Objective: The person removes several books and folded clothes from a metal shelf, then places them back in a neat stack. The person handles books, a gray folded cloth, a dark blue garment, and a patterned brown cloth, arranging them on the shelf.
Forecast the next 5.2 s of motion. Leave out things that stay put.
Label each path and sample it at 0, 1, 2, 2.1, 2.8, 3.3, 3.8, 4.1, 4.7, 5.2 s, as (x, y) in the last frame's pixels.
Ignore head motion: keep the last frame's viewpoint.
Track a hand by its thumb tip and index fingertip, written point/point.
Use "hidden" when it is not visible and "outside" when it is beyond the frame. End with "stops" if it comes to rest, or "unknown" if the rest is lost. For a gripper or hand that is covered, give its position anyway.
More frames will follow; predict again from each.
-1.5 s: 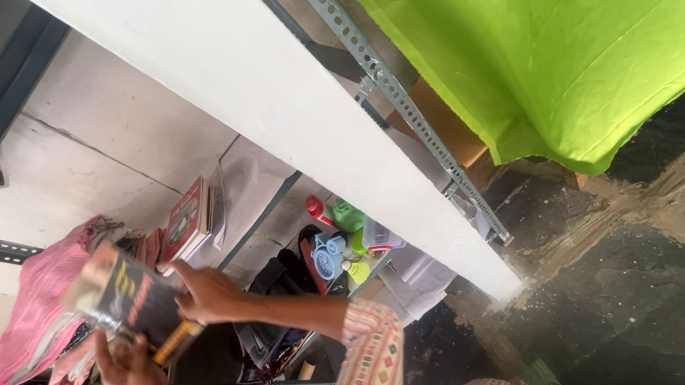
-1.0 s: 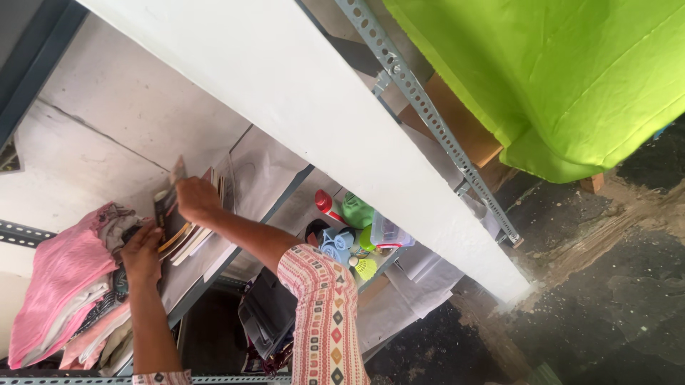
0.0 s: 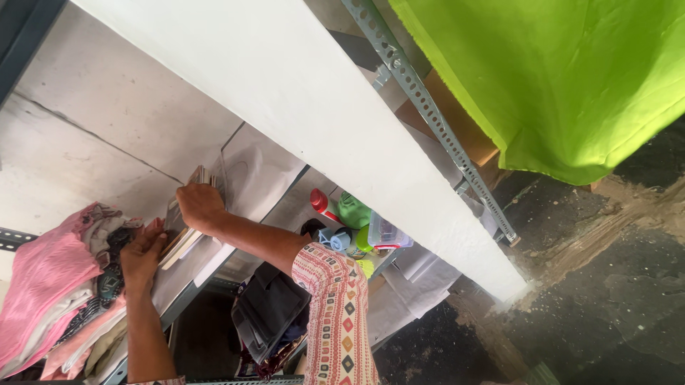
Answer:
gray folded cloth: (268, 310) (268, 310) (267, 293) (267, 294) (267, 299) (263, 309) (250, 324) (259, 344) (178, 323) (141, 180)
left hand: (164, 236)/(162, 226) (122, 307)/(118, 298) (264, 296)/(253, 284) (265, 295)/(254, 283) (261, 302)/(235, 309) (242, 321)/(250, 317) (252, 344)/(257, 330) (250, 367)/(247, 349) (182, 360)/(170, 343) (129, 220)/(126, 209)
right hand: (189, 206)/(186, 202) (152, 305)/(151, 298) (260, 303)/(258, 282) (261, 303)/(259, 282) (272, 283)/(279, 265) (266, 282)/(275, 262) (266, 327)/(252, 291) (278, 323)/(263, 303) (246, 345)/(235, 277) (198, 188)/(194, 150)

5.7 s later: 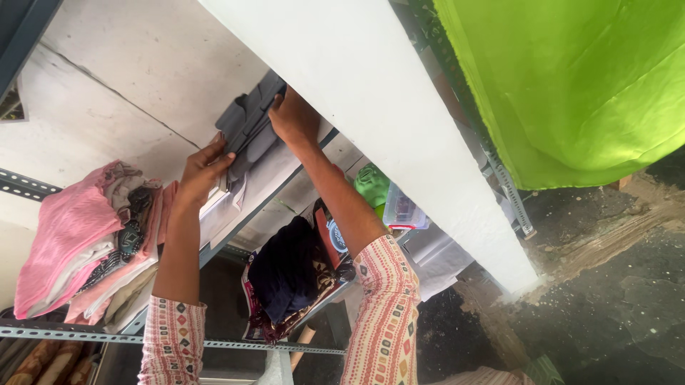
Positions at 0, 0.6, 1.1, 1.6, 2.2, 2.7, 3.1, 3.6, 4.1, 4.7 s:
dark-covered book: (209, 170) (209, 170) (197, 174) (187, 189) (184, 198) stops
stack of books: (215, 192) (215, 192) (203, 192) (197, 206) (194, 212) (194, 212) (195, 205) stops
gray folded cloth: (255, 123) (252, 128) (266, 129) (266, 129) (266, 129) (266, 129) (266, 129) (251, 137) stops
left hand: (230, 155)/(226, 142) (238, 159)/(230, 143) (176, 190)/(157, 181) (186, 206)/(168, 189) (191, 227)/(174, 206) (184, 230)/(171, 215) (172, 216)/(155, 194) (252, 183)/(218, 158) (245, 185)/(227, 174) (237, 192)/(225, 179)
right hand: (277, 96)/(288, 80) (272, 117)/(277, 75) (187, 186)/(202, 150) (188, 201)/(203, 165) (196, 198)/(200, 185) (197, 201)/(198, 187) (217, 145)/(216, 136) (265, 107)/(272, 105) (262, 111)/(270, 103) (262, 117)/(270, 110)

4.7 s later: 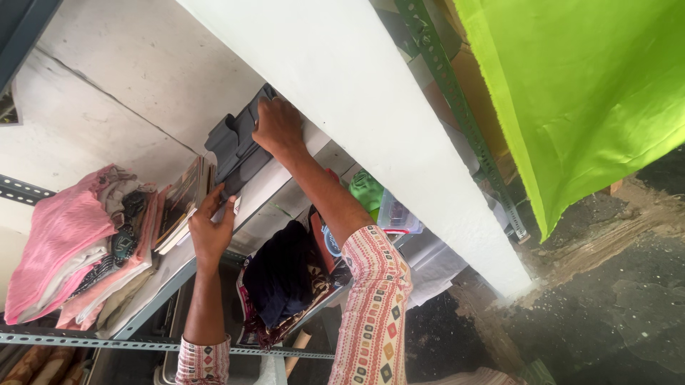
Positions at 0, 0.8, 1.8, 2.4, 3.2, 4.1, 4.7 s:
dark blue garment: (278, 272) (278, 272) (279, 268) (276, 263) (277, 266) (250, 296) (229, 334)
left hand: (233, 198)/(221, 185) (209, 286)/(209, 282) (309, 302)/(272, 284) (291, 294)/(267, 286) (273, 293)/(256, 283) (227, 311)/(217, 317) (190, 342)/(195, 337)
right hand: (258, 122)/(266, 116) (193, 249)/(200, 246) (292, 313)/(282, 281) (281, 301)/(273, 294) (301, 303)/(293, 280) (286, 293)/(294, 264) (282, 323)/(280, 277)

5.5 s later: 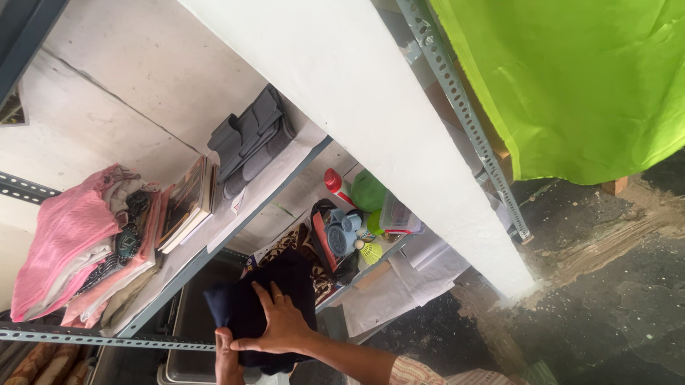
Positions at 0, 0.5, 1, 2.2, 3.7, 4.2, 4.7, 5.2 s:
dark blue garment: (262, 310) (226, 332) (143, 303) (181, 169) (222, 142) (221, 147) (207, 153) (219, 147)
left hand: (215, 325)/(226, 311) (197, 339)/(191, 328) (139, 344)/(81, 316) (114, 168)/(112, 147) (182, 200)/(169, 196) (146, 204)/(128, 176) (147, 208)/(123, 178) (144, 204)/(126, 182)
right hand: (237, 346)/(259, 282) (220, 349)/(241, 282) (160, 286)/(149, 232) (207, 147)/(228, 115) (128, 179)/(136, 144) (176, 194)/(151, 165) (187, 87)/(190, 57) (149, 183)/(145, 155)

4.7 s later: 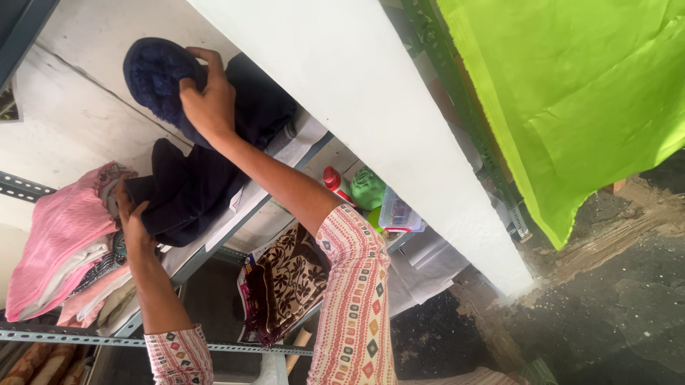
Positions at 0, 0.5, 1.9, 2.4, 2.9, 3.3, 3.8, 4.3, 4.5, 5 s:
dark blue garment: (209, 150) (220, 144) (217, 148) (208, 134) (219, 145) (197, 144) (182, 113) (188, 129) (197, 133) (205, 144)
left hand: (148, 205)/(124, 175) (145, 202)/(127, 179) (184, 203)/(172, 178) (157, 240)/(147, 205) (112, 219)/(117, 209) (74, 181)/(75, 180) (109, 177)/(73, 173) (151, 180)/(49, 152) (122, 174)/(34, 155) (123, 168)/(113, 152)
right hand: (189, 83)/(191, 53) (151, 180)/(147, 151) outside/(164, 39) (126, 129)/(114, 101) (157, 171)/(158, 158) (145, 138)/(152, 126) (79, 92)/(84, 65) (97, 164)/(87, 102) (115, 153)/(99, 105) (119, 179)/(89, 133)

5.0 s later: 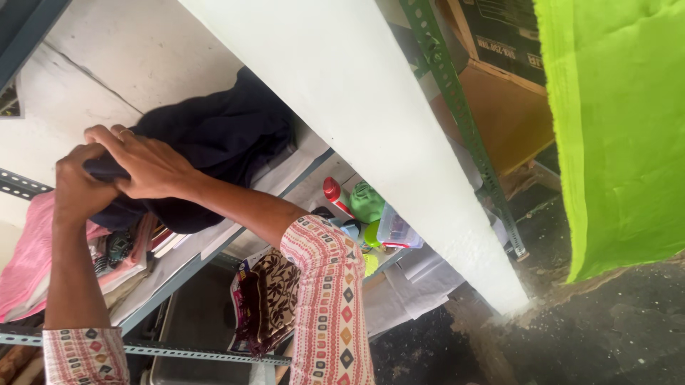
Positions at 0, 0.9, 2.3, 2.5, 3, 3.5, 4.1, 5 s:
dark blue garment: (209, 150) (104, 133) (118, 147) (159, 146) (217, 161) (229, 150) (220, 153) (212, 135)
left hand: (123, 171)/(113, 154) (7, 162)/(6, 163) (27, 199)/(42, 189) (86, 191)/(93, 189) (142, 194)/(136, 200) (142, 227)/(138, 211) (217, 240)/(196, 203) (188, 224)/(175, 194)
right hand: (118, 182)/(90, 135) (214, 101)/(204, 84) (177, 45)/(198, 15) (206, 34)/(225, 13) (213, 63)/(203, 39) (205, 158)/(204, 159) (246, 113)/(246, 91) (234, 88)/(222, 63)

